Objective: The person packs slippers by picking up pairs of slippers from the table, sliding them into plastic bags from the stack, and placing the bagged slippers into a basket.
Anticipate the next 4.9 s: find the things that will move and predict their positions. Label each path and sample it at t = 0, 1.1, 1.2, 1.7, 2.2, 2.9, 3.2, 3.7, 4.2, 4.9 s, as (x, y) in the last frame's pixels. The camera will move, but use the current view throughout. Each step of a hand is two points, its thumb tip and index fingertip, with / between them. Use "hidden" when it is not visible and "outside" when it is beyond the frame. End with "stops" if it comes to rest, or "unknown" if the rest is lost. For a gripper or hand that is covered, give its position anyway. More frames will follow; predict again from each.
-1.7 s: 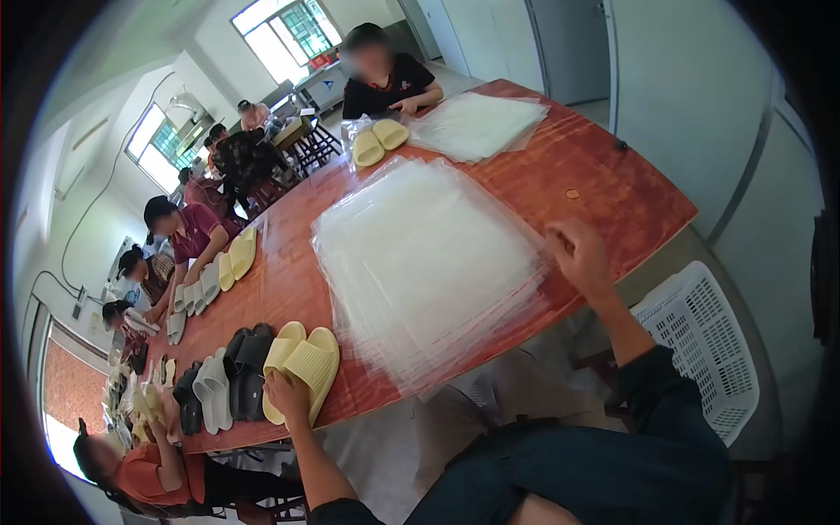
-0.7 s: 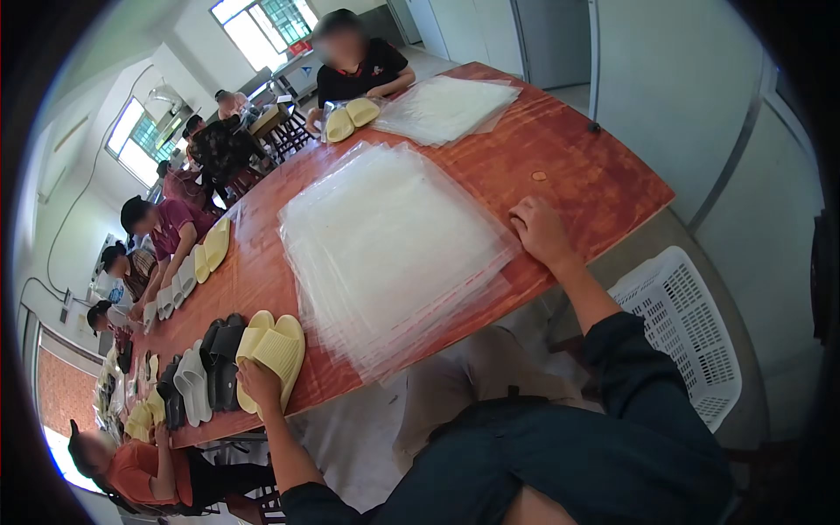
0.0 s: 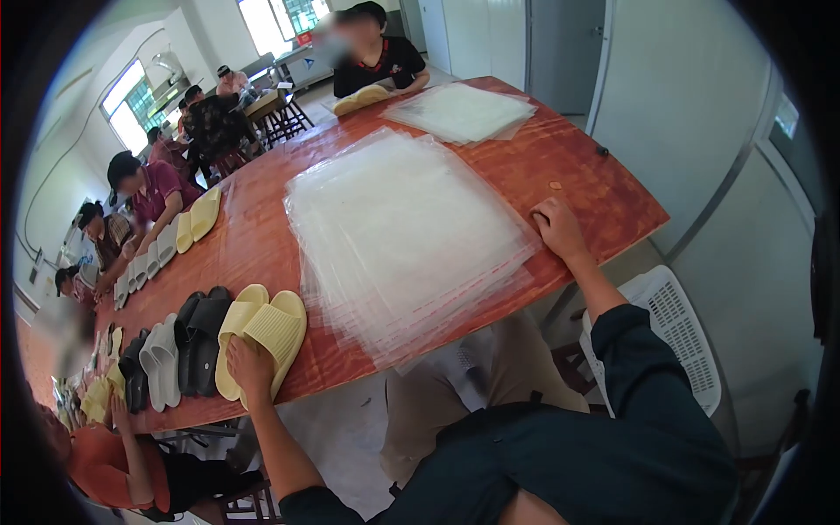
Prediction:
pair of yellow slippers: (261, 339) (261, 339) (261, 339) (261, 339) (259, 339) (241, 311) (320, 228) (381, 161) (403, 181) (403, 174)
left hand: (254, 343)/(239, 339) (261, 345)/(237, 336) (261, 345)/(238, 337) (261, 342)/(235, 335) (255, 346)/(239, 340) (226, 320)/(222, 316) (299, 234)/(297, 230) (368, 180)/(366, 179) (380, 206)/(362, 186) (377, 199)/(363, 196)
right hand: (537, 215)/(536, 213) (546, 220)/(541, 212) (546, 219)/(539, 212) (544, 218)/(539, 211) (540, 224)/(535, 213) (541, 228)/(538, 216) (553, 194)/(553, 188) (397, 220)/(380, 197) (427, 212)/(411, 201) (444, 197)/(426, 184)

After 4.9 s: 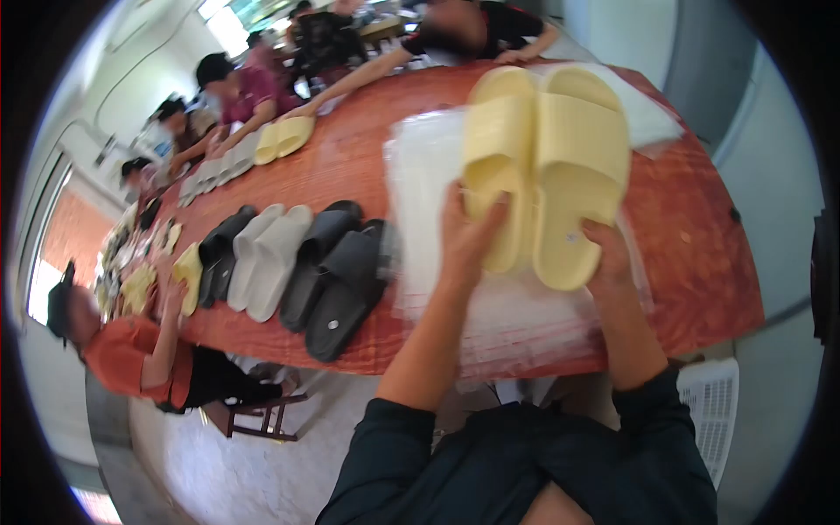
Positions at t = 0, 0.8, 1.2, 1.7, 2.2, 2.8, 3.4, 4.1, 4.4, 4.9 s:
pair of yellow slippers: (541, 171) (528, 207) (497, 241) (524, 187) (528, 205) (557, 182) (675, 303) (608, 337) (605, 299) (714, 410)
clear plastic bag: hidden hidden hidden hidden hidden (503, 248) (538, 246) (600, 266) (634, 318) (705, 425)
left hand: (503, 195)/(485, 180) (492, 204)/(460, 171) (476, 208)/(444, 178) (489, 199)/(484, 193) (493, 200)/(479, 198) (495, 200)/(492, 202) (552, 301)/(544, 297) (612, 333)/(618, 333) (642, 445)/(651, 446) (652, 475)/(659, 473)
right hand: (583, 224)/(565, 193) (584, 214)/(578, 178) (567, 231)/(569, 194) (556, 212)/(570, 187) (521, 201)/(548, 191) (586, 170)/(588, 172) (699, 305)/(700, 290) (625, 327)/(626, 315) (628, 301)/(633, 282) (721, 413)/(713, 419)

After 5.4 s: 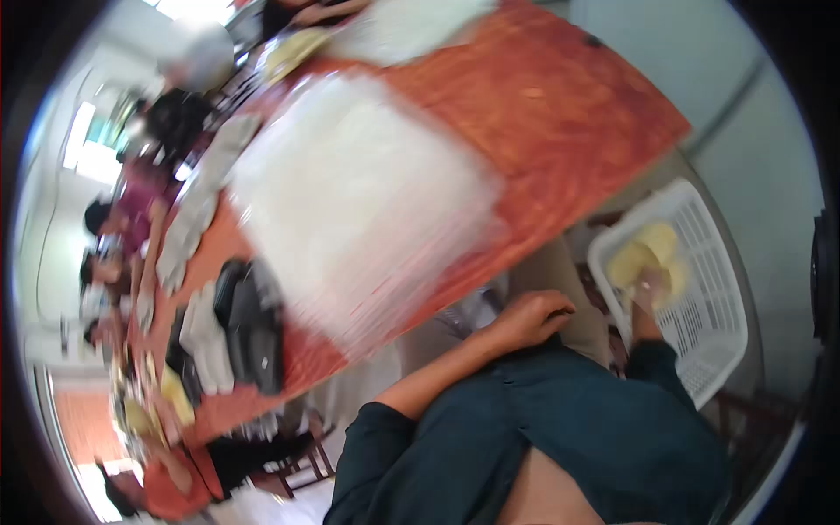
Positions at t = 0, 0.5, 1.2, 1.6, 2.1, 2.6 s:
pair of yellow slippers: (648, 262) (592, 317) stops
clear plastic bag: (648, 266) (590, 321) stops
left hand: (565, 322)/(571, 310) (515, 346)/(525, 327) (479, 349)/(484, 329) (481, 346)/(485, 327) (488, 348)/(493, 330) (489, 348)/(493, 331)
right hand: (640, 272)/(645, 269) (747, 303)/(736, 220) unknown

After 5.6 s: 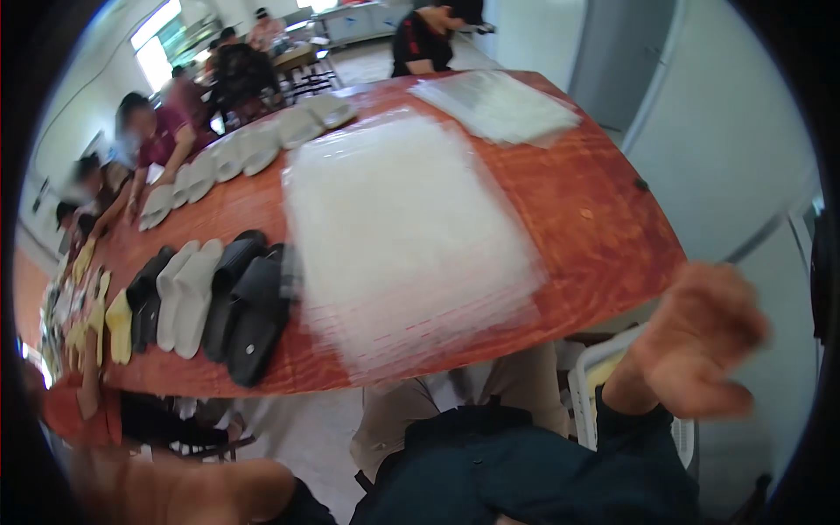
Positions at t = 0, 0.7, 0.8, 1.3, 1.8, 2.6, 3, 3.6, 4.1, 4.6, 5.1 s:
pair of black slippers: (248, 304) (246, 305) (233, 299) (324, 240) (397, 253) (396, 247) (399, 245) (587, 216) (610, 267) (623, 258) (545, 313)
clear plastic bag: hidden hidden hidden hidden hidden hidden hidden (418, 234) (442, 232) (450, 229) (447, 223)

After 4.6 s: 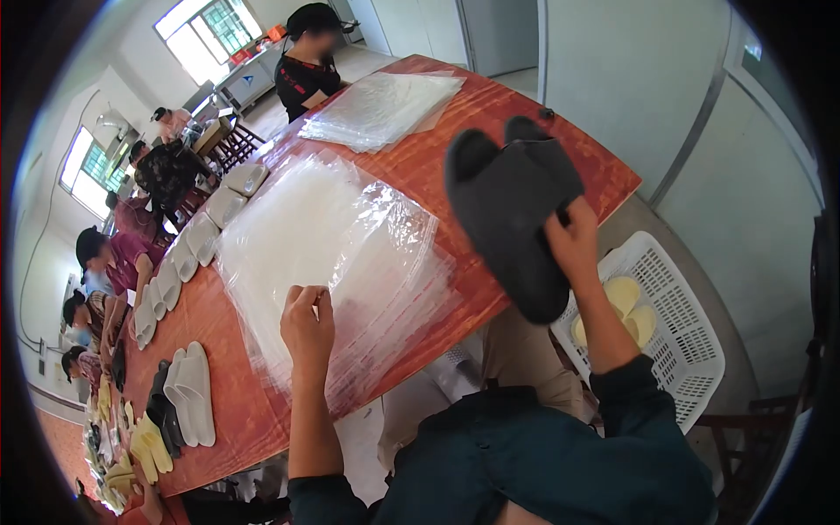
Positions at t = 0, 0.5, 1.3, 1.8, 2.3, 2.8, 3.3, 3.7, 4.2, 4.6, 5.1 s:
pair of black slippers: (517, 210) (439, 309) (410, 241) (574, 213) (683, 318) (651, 368) (652, 347) stops
pair of light gray slippers: (190, 394) (190, 394) (190, 394) (190, 394) (190, 394) (190, 394) (190, 394) (190, 394) (224, 376) (199, 342) (307, 219)
clear plastic bag: (339, 262) (324, 263) (417, 256) (571, 240) (669, 334) (648, 372) (652, 347) stops
left hand: (323, 294)/(323, 293) (327, 308)/(326, 304) (464, 375)/(457, 349) (477, 371)/(485, 360) (560, 395)/(570, 391) (540, 388)/(549, 376) (491, 398)/(501, 378) (361, 444)/(369, 419) (204, 380)/(193, 379) (185, 358)/(180, 365) (304, 275)/(271, 261)
right hand: (532, 213)/(539, 212) (431, 314)/(444, 299) (423, 228)/(436, 230) (581, 198)/(559, 195) (690, 320)/(677, 315) (643, 373)/(645, 378) (590, 393)/(597, 389) (402, 302)/(386, 280) (351, 298)/(343, 280) (326, 290)/(316, 270) (353, 276)/(340, 235)

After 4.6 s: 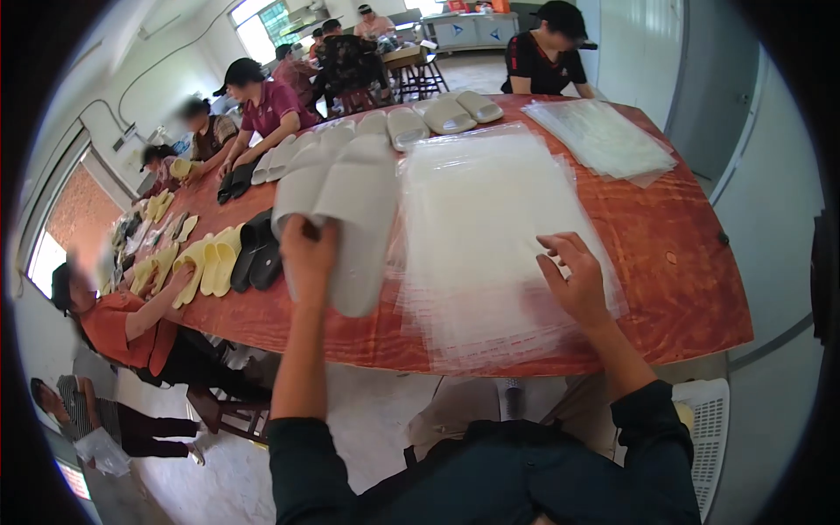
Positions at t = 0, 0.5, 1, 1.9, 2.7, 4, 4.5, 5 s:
pair of light gray slippers: (336, 217) (549, 183) (570, 182) (599, 291) (719, 282) (721, 288) (724, 296) (700, 292)
left hand: (329, 222)/(316, 224) (541, 238)/(525, 204) (512, 242)/(500, 219) (502, 241)/(485, 221) (685, 283)/(684, 258) (687, 285)/(685, 258) (695, 300)/(698, 270) (658, 281)/(653, 261)
right hand: (541, 262)/(543, 240) (563, 266)/(569, 226) (585, 267)/(594, 215) (616, 289)/(623, 261) (714, 305)/(715, 296) (720, 308)/(719, 300) (719, 311)/(720, 300) (713, 309)/(714, 302)

